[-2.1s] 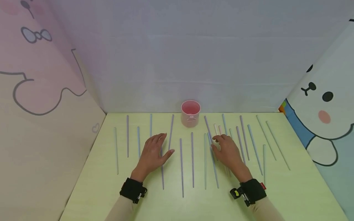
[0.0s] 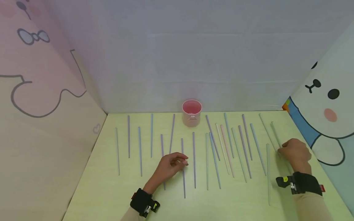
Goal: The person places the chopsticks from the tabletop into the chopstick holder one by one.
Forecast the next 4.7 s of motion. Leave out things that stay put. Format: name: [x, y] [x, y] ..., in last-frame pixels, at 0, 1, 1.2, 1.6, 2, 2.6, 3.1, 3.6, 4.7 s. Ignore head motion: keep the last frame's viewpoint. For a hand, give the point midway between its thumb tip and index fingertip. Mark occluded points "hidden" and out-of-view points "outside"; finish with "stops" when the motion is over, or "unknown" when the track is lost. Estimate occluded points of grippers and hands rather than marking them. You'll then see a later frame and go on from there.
pale green chopstick: [282, 146] [221, 142] [210, 146] [195, 151] [192, 151] [189, 149] [186, 143] [181, 120] [180, 100]
left hand: [186, 161] [190, 147] [190, 143] [188, 138] [187, 137] [188, 137] [183, 130] [178, 112] [175, 94]
right hand: [282, 150] [223, 148] [211, 151] [197, 156] [193, 156] [204, 156] [242, 154] [272, 152] [277, 141]

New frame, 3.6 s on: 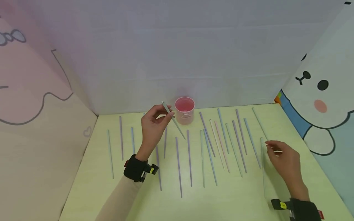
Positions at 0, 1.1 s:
pale green chopstick: [174, 120] [171, 99]
left hand: [171, 112] [167, 93]
right hand: [266, 146] [271, 135]

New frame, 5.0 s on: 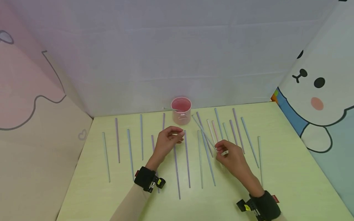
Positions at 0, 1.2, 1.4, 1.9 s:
pale green chopstick: [207, 137] [193, 137] [188, 130] [172, 109]
left hand: [183, 133] [182, 125] [179, 120] [161, 102]
right hand: [216, 151] [207, 155] [213, 155] [234, 150]

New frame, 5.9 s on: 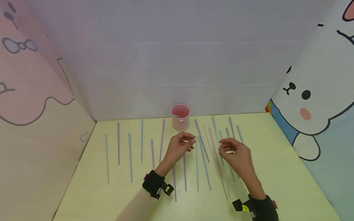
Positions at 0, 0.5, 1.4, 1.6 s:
pale green chopstick: [224, 169] [206, 164] [193, 137] [187, 131]
left hand: [194, 140] [200, 141] [185, 121] [179, 117]
right hand: [219, 147] [203, 148] [227, 152] [239, 153]

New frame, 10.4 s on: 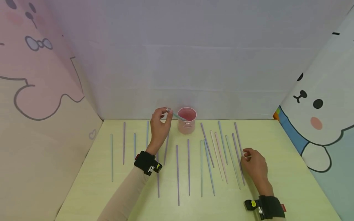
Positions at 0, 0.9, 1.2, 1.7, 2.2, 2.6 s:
left hand: [171, 112] [171, 114] [169, 113] [166, 124] [168, 131] [178, 139]
right hand: [243, 154] [243, 154] [245, 155] [246, 158] [246, 160] [240, 161]

